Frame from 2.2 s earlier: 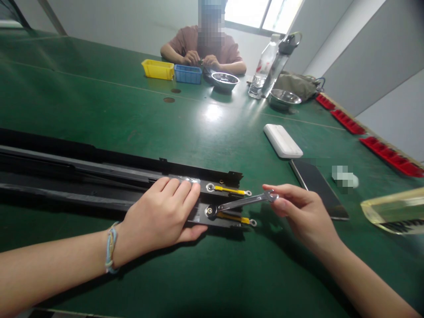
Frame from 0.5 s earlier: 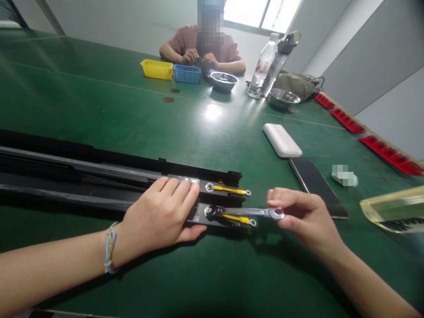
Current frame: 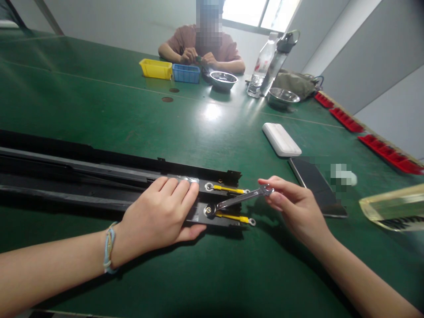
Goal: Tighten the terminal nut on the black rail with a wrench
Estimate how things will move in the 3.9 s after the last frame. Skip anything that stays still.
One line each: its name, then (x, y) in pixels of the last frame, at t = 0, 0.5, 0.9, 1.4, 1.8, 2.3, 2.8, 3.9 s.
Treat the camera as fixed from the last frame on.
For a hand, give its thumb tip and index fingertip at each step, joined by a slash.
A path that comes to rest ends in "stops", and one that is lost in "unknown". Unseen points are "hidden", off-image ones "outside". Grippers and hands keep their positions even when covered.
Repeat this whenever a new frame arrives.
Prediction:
silver ratcheting combination wrench: (240, 200) (243, 208) (245, 219) (245, 221) (241, 203) (240, 202) (245, 215) (237, 200)
right hand: (265, 193)/(257, 184) (274, 215)/(271, 206) (275, 248)/(273, 232) (278, 244)/(271, 229) (269, 203)/(264, 193) (268, 197)/(259, 187) (275, 232)/(271, 218) (265, 196)/(256, 185)

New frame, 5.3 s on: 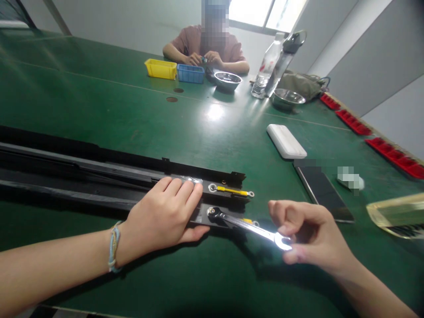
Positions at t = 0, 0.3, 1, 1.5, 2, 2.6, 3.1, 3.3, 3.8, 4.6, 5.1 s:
silver ratcheting combination wrench: (250, 227) (250, 219) (245, 207) (250, 218) (252, 230) (244, 206) (247, 209) (249, 216) (249, 229) (252, 210) (262, 208)
left hand: (208, 222)/(198, 189) (209, 224)/(198, 190) (207, 226)/(197, 191) (209, 223)/(199, 190) (211, 224)/(200, 190) (206, 225)/(196, 191) (208, 225)/(198, 191) (206, 224)/(197, 191) (208, 223)/(198, 190) (211, 230)/(200, 193) (224, 229)/(211, 189)
right hand: (284, 263)/(290, 247) (282, 234)/(280, 222) (276, 205)/(272, 199) (281, 230)/(281, 220) (285, 266)/(291, 248) (273, 205)/(266, 197) (275, 211)/(272, 203) (279, 225)/(278, 214) (279, 259)/(284, 245) (284, 211)/(278, 203) (297, 204)/(285, 197)

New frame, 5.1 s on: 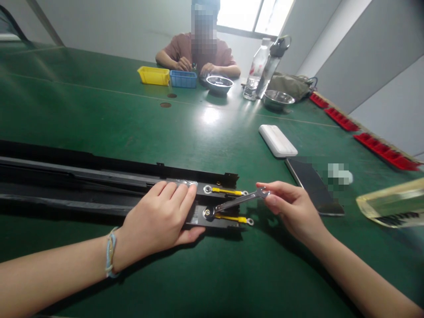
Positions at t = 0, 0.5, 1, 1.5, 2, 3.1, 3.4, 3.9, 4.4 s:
silver ratcheting combination wrench: (237, 201) (248, 232) (266, 231) (249, 202) (246, 211) (235, 207) (230, 204) (229, 219) (224, 223)
left hand: (204, 222)/(194, 188) (204, 227)/(195, 190) (209, 232)/(223, 199) (190, 224)/(218, 201) (186, 220)/(206, 192) (180, 222)/(200, 195) (178, 222)/(197, 195) (177, 220)/(195, 193) (174, 221)/(192, 193)
right hand: (263, 196)/(257, 191) (284, 267)/(287, 247) (305, 255)/(299, 237) (277, 197)/(267, 189) (276, 220)/(275, 211) (260, 206)/(256, 199) (255, 199)/(248, 189) (257, 232)/(256, 220) (250, 241)/(249, 226)

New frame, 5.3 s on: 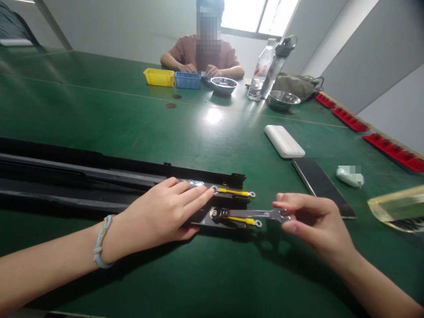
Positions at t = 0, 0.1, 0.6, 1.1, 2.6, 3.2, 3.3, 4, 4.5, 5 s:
silver ratcheting combination wrench: (251, 214) (251, 216) (249, 210) (246, 203) (249, 213) (250, 220) (249, 212) (245, 201) (248, 220) (247, 222)
right hand: (277, 221)/(275, 211) (279, 226)/(275, 214) (270, 220)/(272, 211) (271, 199)/(264, 192) (275, 222)/(273, 212) (278, 239)/(277, 223) (273, 220)/(271, 209) (272, 194)/(268, 188) (282, 234)/(281, 222) (278, 242)/(275, 225)

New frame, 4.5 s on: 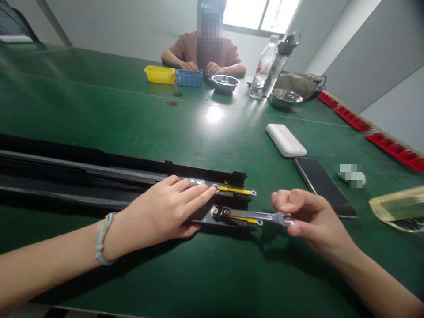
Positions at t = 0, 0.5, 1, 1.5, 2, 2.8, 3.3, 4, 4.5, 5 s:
silver ratcheting combination wrench: (252, 216) (251, 218) (241, 201) (243, 210) (245, 218) (238, 205) (241, 221) (242, 207) (242, 214) (242, 219)
left hand: (195, 217)/(213, 191) (196, 215)/(214, 190) (188, 218)/(207, 191) (187, 218)/(206, 191) (189, 216)/(207, 189) (181, 223)/(200, 193) (181, 222)/(201, 191) (185, 221)/(205, 193) (182, 221)/(201, 191) (183, 218)/(202, 189)
right hand: (288, 229)/(286, 218) (284, 238)/(280, 221) (267, 196)/(263, 191) (273, 214)/(272, 206) (280, 245)/(277, 227) (266, 202)/(264, 196) (279, 241)/(276, 225) (268, 204)/(267, 200) (274, 223)/(273, 213) (278, 243)/(278, 229)

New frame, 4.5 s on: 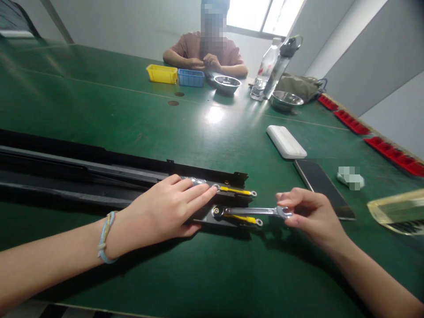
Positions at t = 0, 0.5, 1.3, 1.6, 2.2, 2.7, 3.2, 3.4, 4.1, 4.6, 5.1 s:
left hand: (196, 217)/(214, 190) (196, 214)/(214, 188) (200, 219)/(218, 192) (197, 217)/(215, 190) (200, 216)/(218, 190) (203, 218)/(220, 192) (203, 215)/(221, 190) stops
right hand: (283, 219)/(281, 210) (288, 235)/(287, 224) (276, 202)/(275, 198) (285, 219)/(283, 211) (288, 225)/(284, 215) (279, 210)/(280, 204) (281, 221)/(284, 213) (281, 230)/(285, 218) (283, 218)/(284, 212) (278, 227)/(286, 219) (280, 226)/(285, 217)

